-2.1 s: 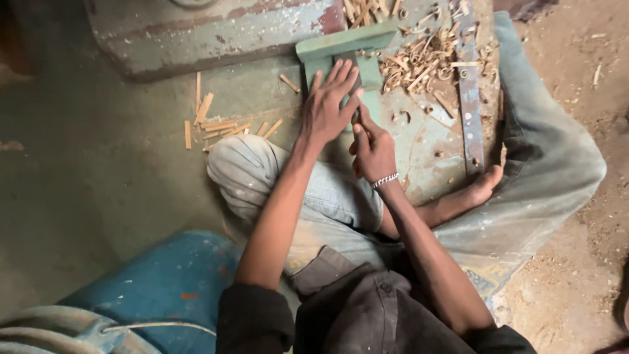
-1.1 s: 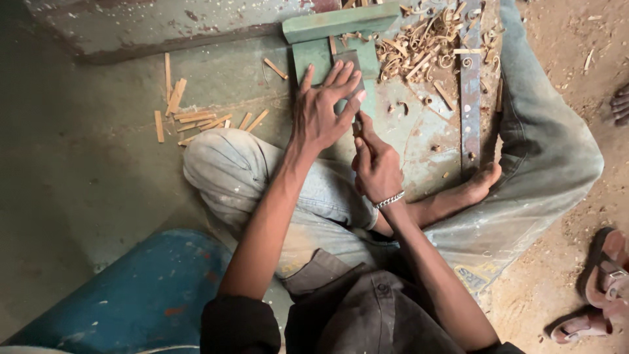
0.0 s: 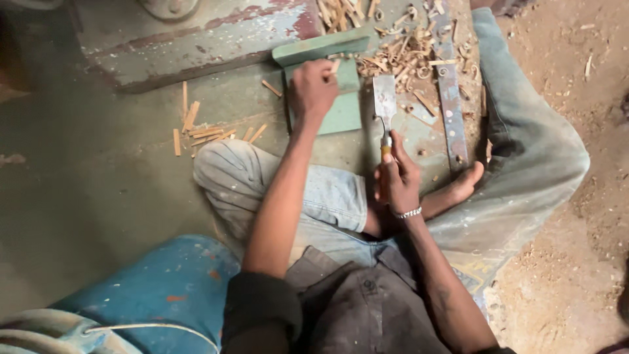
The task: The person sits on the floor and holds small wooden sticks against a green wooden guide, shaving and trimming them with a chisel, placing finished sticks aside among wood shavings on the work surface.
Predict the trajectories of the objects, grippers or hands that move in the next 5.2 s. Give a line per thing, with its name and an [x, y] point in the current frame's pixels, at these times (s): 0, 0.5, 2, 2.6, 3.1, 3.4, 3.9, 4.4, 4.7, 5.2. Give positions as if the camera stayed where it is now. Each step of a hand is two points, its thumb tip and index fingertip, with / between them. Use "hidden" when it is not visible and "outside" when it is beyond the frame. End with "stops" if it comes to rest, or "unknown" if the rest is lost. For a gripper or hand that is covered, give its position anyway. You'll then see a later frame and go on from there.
wide chisel with orange handle: [386, 138] [389, 129] [362, 145] [353, 136] [353, 131] [350, 106] [350, 134] [352, 142] [351, 137] [348, 119]
thin wooden stick: [335, 67] [356, 59] [321, 68] stops
left hand: [333, 73]/[331, 65] [354, 66]/[353, 57] [312, 82]/[310, 65] [350, 123]/[348, 102] [349, 123]/[349, 102] [347, 94]/[346, 71] [340, 121]/[343, 101] [347, 136]/[346, 108] [344, 128]/[346, 106] [343, 103]/[347, 82]
right hand: [387, 156]/[392, 130] [385, 150]/[395, 124] [363, 169]/[370, 135] [355, 160]/[358, 132] [357, 162]/[357, 133] [354, 134]/[353, 114] [357, 160]/[360, 133] [360, 167]/[361, 146] [357, 164]/[355, 149] [351, 139]/[352, 123]

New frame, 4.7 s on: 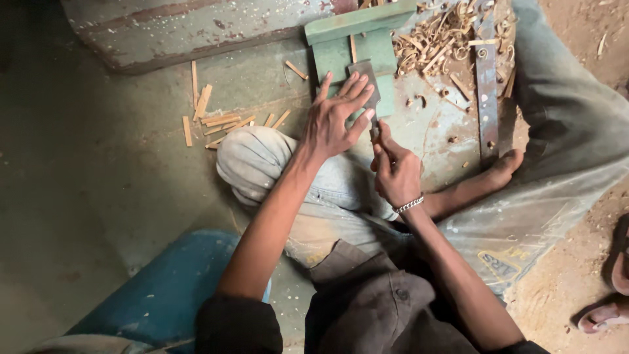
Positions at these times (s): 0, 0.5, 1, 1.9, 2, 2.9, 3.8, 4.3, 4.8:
wide chisel with orange handle: [374, 120] [369, 100] [375, 89] [371, 97] [370, 97] [417, 82] [455, 76] [458, 84] [460, 87]
thin wooden stick: [353, 49] [353, 49] [353, 49] [353, 49] [353, 49] [346, 43] outside hidden hidden
thin wooden stick: [281, 119] [281, 119] [281, 119] [281, 119] [281, 119] [281, 119] [281, 119] [269, 116] [299, 73]
left hand: [369, 111]/[369, 87] [366, 83]/[369, 61] [375, 73]/[368, 49] [380, 96]/[363, 68] [377, 91]/[361, 62] [337, 52]/[331, 42] outside [257, 127]/[248, 116] [287, 78]/[283, 77]
right hand: [379, 148]/[376, 133] [371, 122]/[371, 104] [378, 108]/[378, 84] [373, 121]/[367, 114] [371, 116]/[367, 101] [415, 107]/[420, 75] [451, 99]/[459, 68] [456, 105]/[462, 73] [458, 108]/[463, 77]

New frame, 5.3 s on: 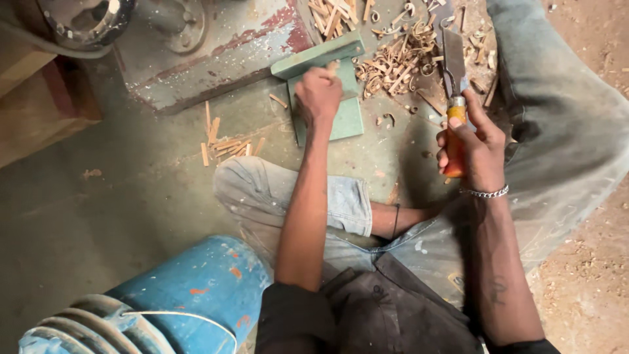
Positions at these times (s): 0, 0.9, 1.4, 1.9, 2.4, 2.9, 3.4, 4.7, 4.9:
wide chisel with orange handle: [456, 100] [453, 97] [376, 142] [372, 141] [371, 137] [368, 119] [367, 103] [370, 133] [372, 133]
thin wooden stick: [332, 69] [332, 77] [316, 78] stops
left hand: [334, 81]/[331, 80] [332, 74]/[332, 73] [356, 136]/[349, 114] [369, 138]/[362, 116] [369, 131]/[362, 113] [365, 109]/[361, 92] [346, 77]/[347, 68] [365, 125]/[366, 106] [367, 124]/[370, 107]
right hand: [452, 122]/[463, 88] [449, 125]/[465, 88] [381, 169]/[386, 137] [379, 169]/[380, 138] [378, 166]/[380, 135] [371, 143]/[369, 125] [367, 117]/[370, 97] [372, 159]/[373, 129] [374, 162]/[378, 134]

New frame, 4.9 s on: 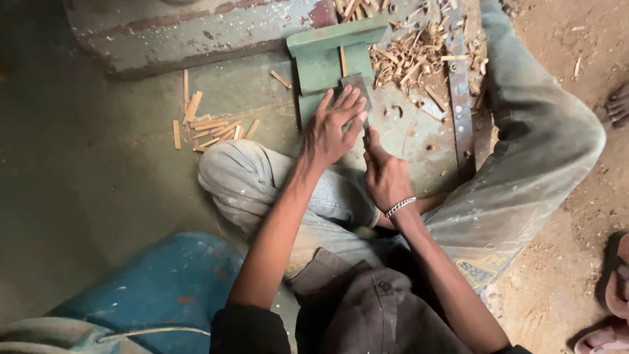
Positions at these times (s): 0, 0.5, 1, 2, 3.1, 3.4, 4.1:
wide chisel with orange handle: [366, 125] [364, 116] [357, 95] [393, 108] [395, 116] [366, 125] [363, 120]
thin wooden stick: [343, 61] [343, 61] [343, 61] outside hidden hidden hidden
thin wooden stick: [252, 129] [252, 129] [252, 129] hidden [332, 64] [337, 59] [337, 59]
left hand: [362, 116]/[362, 99] [362, 104]/[362, 90] [358, 77]/[358, 65] outside [336, 52]/[321, 60] [361, 112]/[358, 94] [363, 116]/[363, 99]
right hand: [368, 154]/[372, 126] [366, 144]/[368, 118] [357, 118]/[360, 92] [392, 129]/[400, 104] [394, 140]/[401, 111] [372, 151]/[373, 124] [369, 152]/[370, 121]

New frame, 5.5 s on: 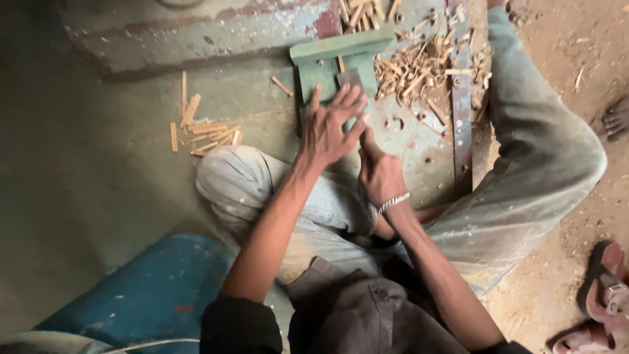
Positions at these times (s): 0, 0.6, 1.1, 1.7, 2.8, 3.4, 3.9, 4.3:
wide chisel with orange handle: [362, 124] [348, 92] [407, 132] [397, 127] [405, 129] stops
thin wooden stick: hidden hidden hidden hidden hidden hidden [274, 96] [338, 68]
pale wooden stick: [235, 138] [235, 138] [235, 138] [235, 138] [235, 138] [265, 126] [286, 118] [291, 122]
left hand: [365, 118]/[364, 99] [363, 75]/[359, 58] [338, 56]/[335, 53] [339, 62]/[332, 57] [321, 120]/[318, 106] [235, 133]/[223, 121] [274, 99]/[270, 93] [340, 50]/[332, 50]
right hand: [364, 153]/[366, 125] [348, 113]/[348, 92] [406, 148]/[414, 124] [395, 145]/[406, 120] [400, 146]/[415, 119] stops

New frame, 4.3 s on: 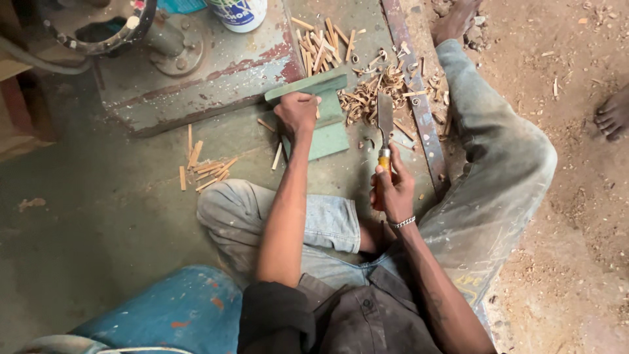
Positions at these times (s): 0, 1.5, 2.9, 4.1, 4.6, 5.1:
wide chisel with orange handle: [384, 149] [336, 134] [342, 160] [383, 163] [376, 162] [375, 163]
thin wooden stick: [316, 108] [314, 102] [314, 102] [318, 59] hidden hidden
pale wooden stick: [277, 155] [277, 155] [277, 155] [277, 155] [280, 152] [312, 107]
left hand: [319, 94]/[313, 95] [333, 122]/[333, 112] [343, 157]/[346, 141] [321, 78]/[318, 78] [281, 154]/[277, 152] [317, 112]/[314, 108]
right hand: [378, 168]/[392, 143] [338, 156]/[338, 133] [346, 180]/[345, 159] [384, 180]/[389, 157] [377, 179]/[383, 156] [376, 180]/[382, 157]

